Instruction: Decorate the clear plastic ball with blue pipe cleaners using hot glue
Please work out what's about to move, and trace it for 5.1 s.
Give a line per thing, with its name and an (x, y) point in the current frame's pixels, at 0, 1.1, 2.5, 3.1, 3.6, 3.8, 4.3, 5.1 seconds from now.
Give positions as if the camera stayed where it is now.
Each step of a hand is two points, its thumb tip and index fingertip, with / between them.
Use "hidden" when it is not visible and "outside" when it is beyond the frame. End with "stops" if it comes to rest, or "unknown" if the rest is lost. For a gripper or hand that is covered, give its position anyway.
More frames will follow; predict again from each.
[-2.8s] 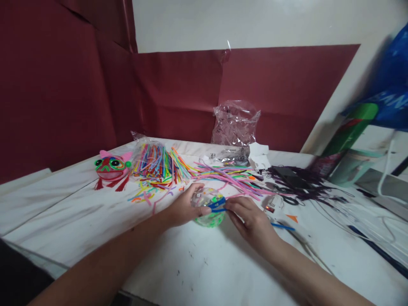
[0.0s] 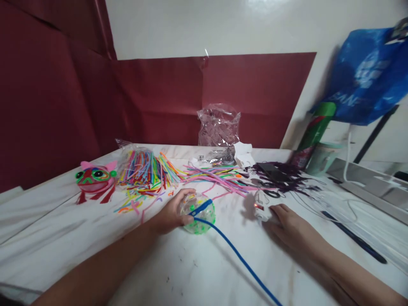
blue pipe cleaner: (235, 249) (229, 236) stops
white hot glue gun: (266, 211) (254, 226) (255, 224) (253, 226) (253, 220) stops
right hand: (272, 221)/(267, 214) (251, 235)/(245, 245) (253, 237)/(246, 248) (249, 235)/(246, 248) (250, 232)/(249, 249) (250, 230)/(245, 243) (250, 228)/(248, 245) (248, 231)/(246, 248)

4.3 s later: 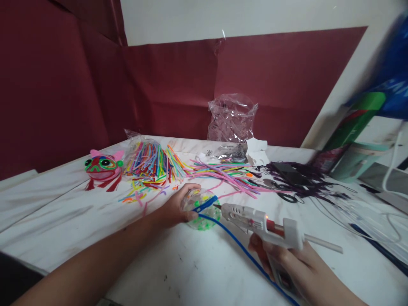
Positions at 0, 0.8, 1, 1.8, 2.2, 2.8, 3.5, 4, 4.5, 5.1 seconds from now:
blue pipe cleaner: (237, 241) (237, 241) (237, 241) (237, 241) (236, 241) (236, 241) (236, 241) (237, 241) (245, 238) (218, 221)
white hot glue gun: (268, 227) (266, 228) (267, 229) (267, 228) (266, 231) (266, 230) (266, 230) (268, 228) (283, 221) (303, 238)
left hand: (195, 218)/(199, 190) (195, 217)/(199, 190) (195, 218)/(199, 190) (195, 218)/(199, 190) (195, 217)/(198, 190) (195, 217)/(199, 190) (195, 218)/(198, 190) (195, 216)/(198, 190) (191, 207)/(193, 185) (199, 218)/(198, 187)
right hand: (262, 237)/(256, 256) (258, 240)/(254, 258) (258, 240)/(255, 258) (257, 242)/(254, 260) (259, 240)/(255, 258) (258, 240)/(256, 260) (259, 243)/(257, 262) (262, 237)/(256, 255) (297, 229)/(291, 228) (214, 224)/(217, 225)

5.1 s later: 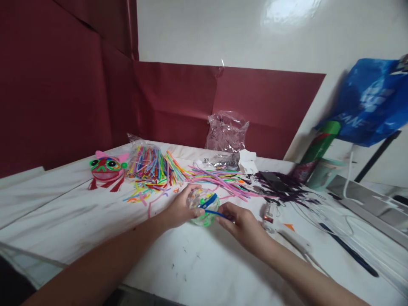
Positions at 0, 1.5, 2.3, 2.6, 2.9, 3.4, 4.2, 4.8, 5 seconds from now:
clear plastic ball with green bits: (203, 207) (205, 212) (203, 214) stops
blue pipe cleaner: (220, 215) (211, 210) (210, 209) (210, 211) (210, 212) stops
left hand: (204, 213)/(201, 188) (204, 213)/(204, 195) stops

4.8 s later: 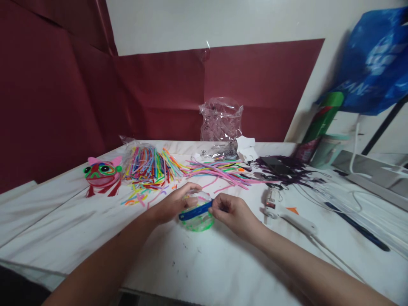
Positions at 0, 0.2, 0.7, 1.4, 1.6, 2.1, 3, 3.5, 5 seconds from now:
left hand: (198, 202)/(202, 191) (200, 215)/(200, 193) (199, 218)/(201, 192) (202, 220)/(200, 194) (201, 222)/(202, 194) (195, 208)/(201, 196) (198, 221)/(200, 193) (196, 218)/(198, 193) (202, 219)/(201, 193)
right hand: (211, 210)/(216, 214) (210, 211)/(213, 215) (211, 211)/(215, 217) (212, 213)/(215, 218) (212, 212)/(216, 219) (211, 214)/(214, 221) (212, 211)/(215, 218) (212, 219)/(211, 218) (211, 212)/(211, 217)

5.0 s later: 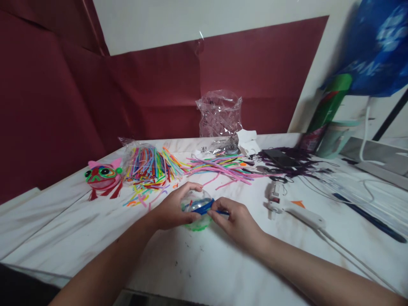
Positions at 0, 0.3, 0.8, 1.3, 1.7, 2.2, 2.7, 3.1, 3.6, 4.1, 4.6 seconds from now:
clear plastic ball with green bits: (197, 210) (198, 210) (196, 209) (191, 205) (193, 194) (193, 192) (192, 195) (198, 199) stops
blue pipe cleaner: (204, 209) (205, 209) (204, 206) (194, 187) (190, 177) (190, 178) (191, 182) (200, 188) (199, 188) (197, 186) (202, 191)
white hot glue gun: (291, 207) (291, 207) (291, 207) (291, 207) (291, 207) (290, 198) (242, 198) (244, 202) (247, 201) (252, 199) (247, 202)
left hand: (202, 219)/(201, 192) (204, 220)/(200, 191) (199, 213)/(196, 190) (186, 196)/(189, 182) (185, 185)/(185, 176) (186, 183)/(184, 174) (188, 189)/(187, 177) (195, 195)/(192, 180) (195, 197)/(191, 180) (193, 194)/(189, 179) (196, 200)/(194, 181)
right hand: (211, 211)/(212, 215) (213, 213)/(213, 217) (221, 192)/(221, 201) (268, 168)/(271, 181) (295, 198)/(293, 190) (297, 213)/(288, 207) (238, 211)/(232, 218) (240, 216)/(233, 224) (245, 214)/(239, 224) (248, 215)/(241, 227) (247, 218)/(239, 231)

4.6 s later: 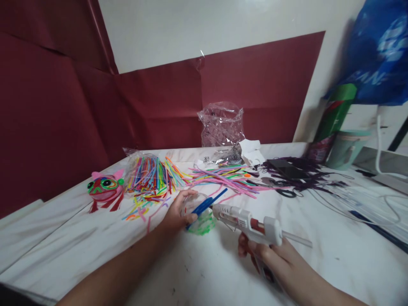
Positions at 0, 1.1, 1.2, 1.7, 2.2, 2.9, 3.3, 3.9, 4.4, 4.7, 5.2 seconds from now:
white hot glue gun: (251, 225) (253, 227) (253, 226) (253, 227) (254, 226) (256, 224) (257, 222) stops

